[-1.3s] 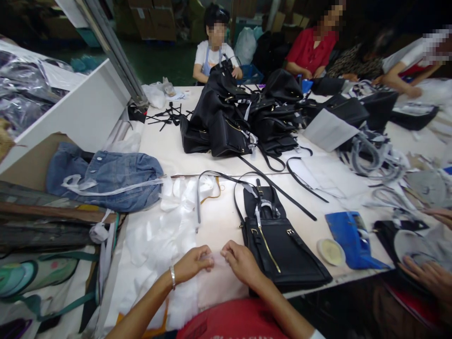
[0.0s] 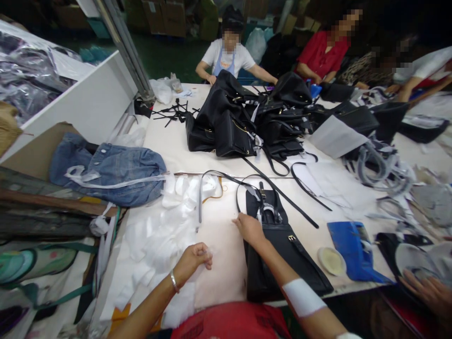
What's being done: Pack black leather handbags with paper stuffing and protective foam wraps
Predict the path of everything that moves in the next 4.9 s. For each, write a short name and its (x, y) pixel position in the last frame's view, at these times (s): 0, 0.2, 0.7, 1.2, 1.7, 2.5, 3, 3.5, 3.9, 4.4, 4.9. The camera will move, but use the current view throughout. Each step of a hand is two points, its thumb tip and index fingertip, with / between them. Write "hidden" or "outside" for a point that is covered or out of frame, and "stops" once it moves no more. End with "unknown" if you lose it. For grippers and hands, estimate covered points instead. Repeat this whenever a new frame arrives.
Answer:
left hand: (213, 255)/(210, 259) (211, 252)/(208, 256) (211, 247)/(208, 250) (214, 247)/(211, 250) (214, 251)/(211, 251) (214, 251)/(212, 253) (216, 250)/(212, 249) (218, 251)/(214, 250) (218, 253)/(213, 251) (218, 249)/(213, 248) (215, 242)/(217, 248)
right hand: (233, 223)/(238, 225) (240, 221)/(244, 219) (242, 209)/(241, 216) (237, 216)/(236, 222) (236, 219)/(235, 224) (239, 219)/(236, 222) (246, 218)/(244, 221) (244, 220)/(242, 223) (243, 219)/(240, 220) (244, 222)/(241, 225) (238, 223)/(237, 226)

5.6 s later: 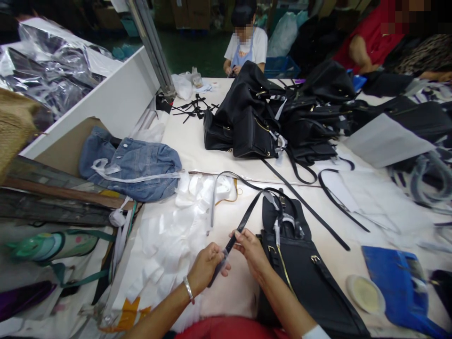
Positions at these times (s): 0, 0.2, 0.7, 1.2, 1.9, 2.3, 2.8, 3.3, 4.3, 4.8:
black leather backpack with gold zipper: (300, 278) (295, 265) (284, 244) (287, 235) (295, 244) (306, 284) outside outside outside outside
long translucent foam sleeve: (217, 271) (218, 257) (217, 217) (196, 198) (221, 219) (244, 254) (243, 309) outside outside outside
left hand: (225, 252)/(223, 257) (221, 245)/(220, 250) (218, 207)/(219, 213) (218, 185)/(219, 186) (227, 193)/(230, 195) (243, 257)/(244, 252) (219, 296)/(216, 293) outside outside outside
right hand: (239, 234)/(235, 236) (227, 240)/(225, 243) (222, 207)/(219, 207) (228, 182)/(227, 182) (230, 196)/(227, 193) (252, 255)/(248, 245) (285, 306)/(273, 295) outside/(255, 334) outside outside/(269, 333)

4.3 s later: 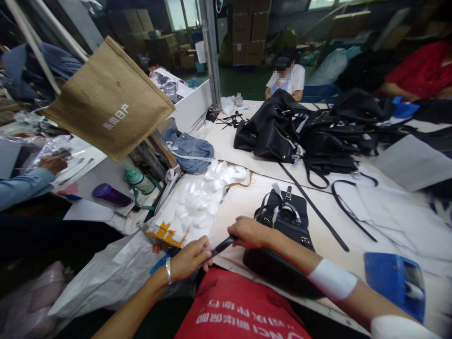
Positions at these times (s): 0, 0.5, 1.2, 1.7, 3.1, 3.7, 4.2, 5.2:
black leather backpack with gold zipper: (284, 247) (282, 246) (290, 239) (294, 244) (303, 249) (304, 242) (299, 235) (300, 233)
long translucent foam sleeve: (210, 254) (199, 256) (221, 251) (228, 251) (250, 262) (226, 232) (244, 223) (257, 213)
left hand: (213, 252)/(209, 255) (206, 241)/(205, 245) (231, 235)/(227, 241) (231, 243)/(230, 250) (253, 250)/(249, 258) (256, 204)/(249, 208) (265, 209)/(259, 213) (273, 202)/(269, 204)
right hand: (233, 247)/(232, 239) (252, 228)/(244, 226) (244, 242)/(236, 241) (259, 238)/(251, 237) (263, 260)/(260, 256) (272, 214)/(267, 215) (270, 218)/(267, 211) (290, 203)/(283, 200)

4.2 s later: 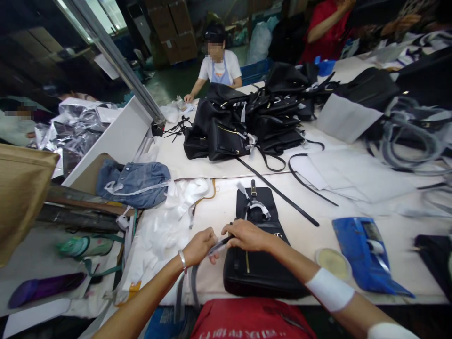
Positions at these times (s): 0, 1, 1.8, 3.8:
black leather backpack with gold zipper: (261, 250) (265, 241) (265, 240) (269, 239)
long translucent foam sleeve: (198, 268) (215, 242) (220, 235) (230, 235)
left hand: (219, 237)/(216, 243) (231, 217)/(228, 221) (237, 207)/(234, 210) (250, 207)/(249, 213)
right hand: (228, 244)/(225, 234) (250, 208)/(243, 207) (249, 205)/(245, 206) (259, 207)/(257, 207)

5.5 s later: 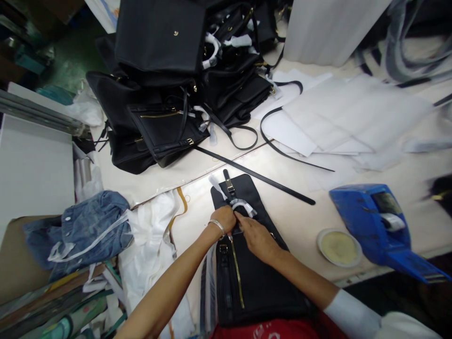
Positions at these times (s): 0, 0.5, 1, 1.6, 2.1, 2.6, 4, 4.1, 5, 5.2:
black leather backpack with gold zipper: (256, 262) (254, 260) (252, 265) (252, 267) (252, 265) (253, 263) (247, 269) (246, 272) (245, 288) (246, 282)
long translucent foam sleeve: (213, 278) (208, 282) (208, 282) (211, 283) (211, 280) (212, 278) (211, 289) (211, 289) (214, 209) (217, 195)
left hand: (235, 219)/(236, 221) (236, 220)/(237, 224) (236, 220)/(237, 227) (235, 233)/(237, 238) (237, 233)/(232, 233) (236, 228)/(229, 228) (233, 233)/(233, 226) (233, 228)/(234, 221) (211, 263)/(217, 268) (215, 218)/(220, 226)
right hand: (247, 228)/(237, 212) (252, 224)/(243, 213) (246, 228)/(246, 229) (240, 225)/(242, 231) (236, 226)/(237, 224) (237, 225)/(239, 224) (240, 235)/(241, 230) (228, 258)/(228, 246) (229, 202)/(232, 198) (248, 247)/(247, 238)

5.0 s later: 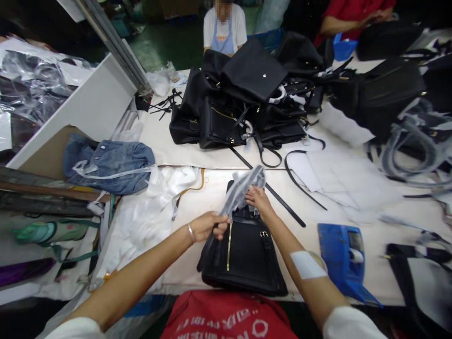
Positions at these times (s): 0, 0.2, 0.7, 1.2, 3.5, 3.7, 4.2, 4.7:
black leather backpack with gold zipper: (242, 249) (242, 248) (243, 252) (247, 259) (262, 278) (241, 281) (229, 286) (230, 290)
long translucent foam sleeve: (240, 188) (245, 181) stops
small white foam sheet: hidden hidden hidden hidden (258, 259) (241, 233) (226, 250) (223, 241)
left hand: (231, 217)/(231, 223) (237, 196)/(238, 202) (220, 227)/(218, 227) (232, 251)/(230, 244) (241, 270)/(242, 262) (220, 253)/(226, 249) (214, 250)/(221, 250) (213, 256)/(220, 249)
right hand: (252, 190)/(252, 190) (253, 225)/(252, 221) (251, 260)/(245, 256) (252, 260)/(249, 251) (276, 245)/(266, 231) (258, 233)/(253, 227) (232, 269)/(236, 250) (231, 243)/(230, 228)

